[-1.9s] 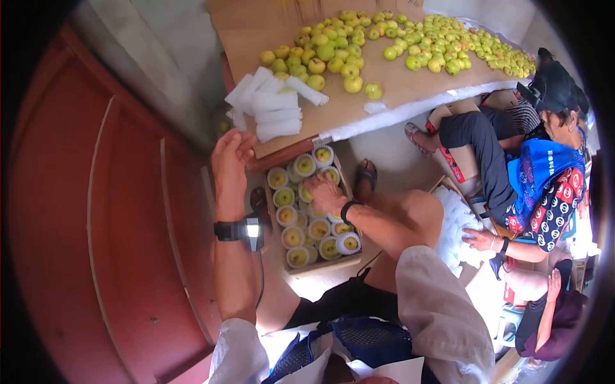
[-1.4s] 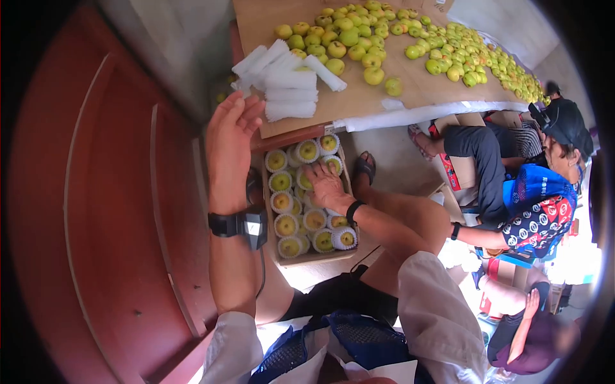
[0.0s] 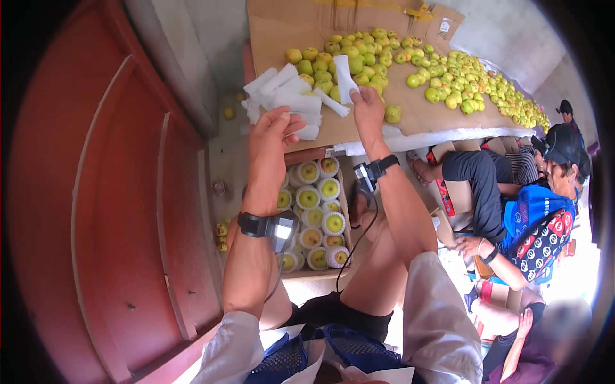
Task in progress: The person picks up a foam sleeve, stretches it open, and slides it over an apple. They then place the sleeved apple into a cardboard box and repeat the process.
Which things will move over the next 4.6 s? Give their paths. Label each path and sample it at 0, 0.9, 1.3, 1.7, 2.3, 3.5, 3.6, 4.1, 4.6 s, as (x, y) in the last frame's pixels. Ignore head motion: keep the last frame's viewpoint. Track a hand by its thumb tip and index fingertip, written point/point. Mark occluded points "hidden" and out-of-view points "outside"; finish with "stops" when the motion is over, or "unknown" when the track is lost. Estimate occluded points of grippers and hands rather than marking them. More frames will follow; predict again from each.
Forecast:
white foam net sleeve: (345, 78) (335, 127) (335, 129) (344, 123) (365, 139) (349, 132) (349, 132) (366, 130) (366, 132)
left hand: (286, 114)/(290, 110) (324, 125)/(325, 118) (333, 131)/(332, 122) (328, 136)/(328, 126) (348, 156)/(354, 130) (326, 116)/(339, 115) (324, 116)/(337, 113) (345, 135)/(347, 132) (343, 134)/(348, 123)
right hand: (352, 91)/(353, 90) (353, 125)/(345, 124) (351, 128)/(351, 129) (367, 128)/(350, 136) (372, 134)/(363, 128) (371, 128)/(359, 128) (374, 127)/(360, 127) (393, 126)/(383, 125) (391, 129)/(383, 125)

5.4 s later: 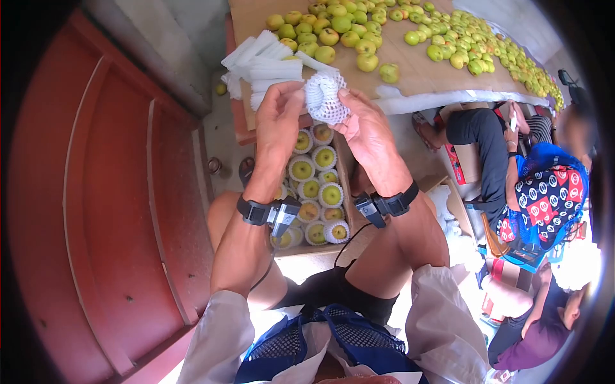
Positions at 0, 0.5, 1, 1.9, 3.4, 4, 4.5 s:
white foam net sleeve: (327, 97) (318, 99) (305, 94) (311, 95) (324, 111) (338, 104) (325, 95)
left hand: (306, 96)/(302, 86) (309, 102)/(307, 87) (298, 90)/(299, 76) (301, 101)/(308, 79) (314, 109)/(308, 92) (307, 87)/(326, 93) (303, 85)/(308, 76)
right hand: (345, 92)/(336, 89) (330, 98)/(325, 92) (331, 98)/(334, 84) (325, 98)/(330, 90) (335, 96)/(330, 82) (351, 82)/(332, 72) (357, 80)/(355, 74)

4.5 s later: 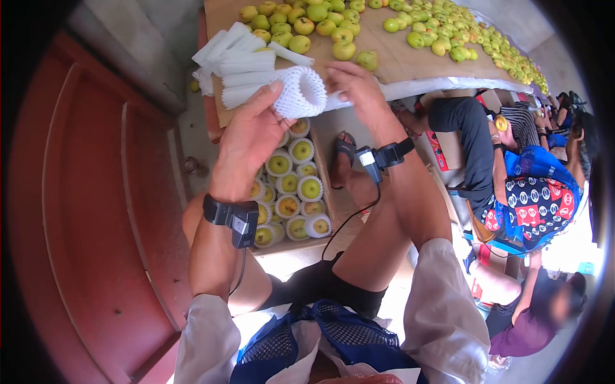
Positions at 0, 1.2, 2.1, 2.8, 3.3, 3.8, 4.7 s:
white foam net sleeve: (299, 92) (261, 71) (265, 62) (296, 69) (315, 69) (327, 76) (323, 86)
green apple: (367, 60) (353, 55) (318, 82) hidden hidden (327, 77) (323, 78)
left hand: (274, 83)/(279, 71) (233, 68)/(240, 59) (240, 59)/(241, 49) (268, 58)/(286, 54) (295, 61)/(309, 61) (309, 69)/(314, 70) (299, 72)/(298, 76)
right hand: (334, 72)/(332, 64) (364, 47)/(352, 49) (315, 65)/(320, 70) (315, 47)/(297, 52) (337, 53)/(326, 52) (342, 59)/(334, 63) (333, 61)/(332, 68)

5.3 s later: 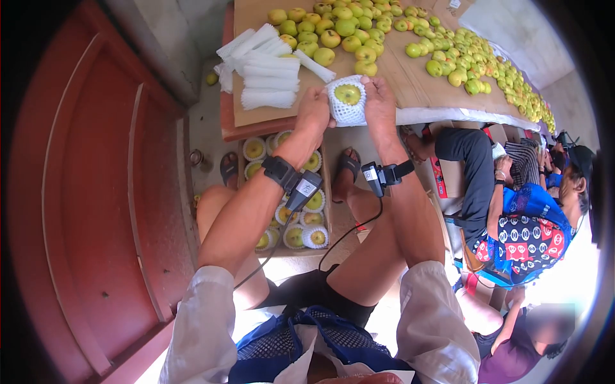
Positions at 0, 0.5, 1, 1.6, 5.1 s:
white foam net sleeve: (347, 102) (340, 98) (318, 95) (303, 101) hidden
green apple: (347, 95) (339, 91) (315, 90) (300, 97) hidden
left hand: (326, 91)/(333, 94) (311, 84)/(320, 86) (277, 74)/(290, 81) (265, 72)/(275, 84) unknown
right hand: (364, 78)/(361, 81) (363, 72)/(355, 72) (340, 79)/(330, 73) (321, 97)/(314, 84) unknown

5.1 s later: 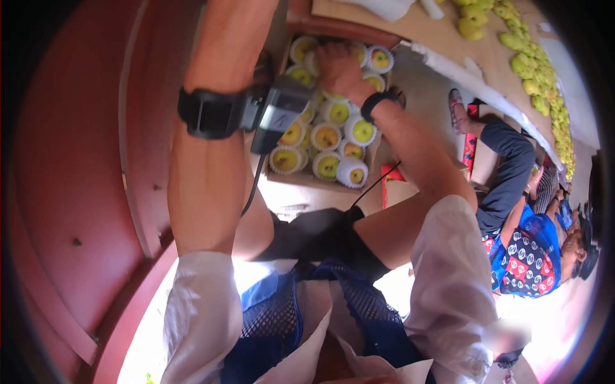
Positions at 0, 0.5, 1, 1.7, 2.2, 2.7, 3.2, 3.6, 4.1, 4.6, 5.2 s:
white foam net sleeve: (430, 8) (430, 8) (430, 8) outside outside (457, 22) (474, 39) (482, 45) (497, 40) (496, 98) (513, 91)

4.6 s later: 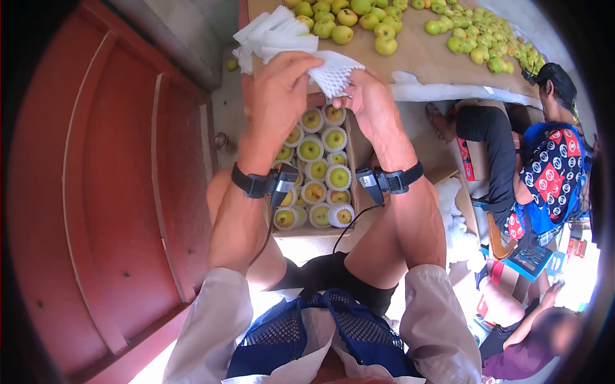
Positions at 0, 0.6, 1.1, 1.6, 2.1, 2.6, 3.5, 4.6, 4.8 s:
white foam net sleeve: (333, 73) (338, 60) (325, 64) (328, 60) (337, 63) (332, 66) (318, 67) (303, 58) (316, 61)
left hand: (302, 71)/(316, 57) (331, 72)/(326, 54) (308, 56)/(317, 57) (315, 57)/(322, 56) (318, 65)/(322, 62) (310, 55)/(321, 52) (305, 67)/(306, 55) (299, 58)/(301, 39) (307, 63)/(313, 49)
right hand: (349, 66)/(336, 62) (339, 75)/(342, 57) (339, 59)/(332, 60) (351, 58)/(342, 58) (366, 54)/(354, 55) (356, 55)/(343, 54) (338, 52)/(332, 51) (316, 69)/(320, 63) (324, 67)/(334, 58)

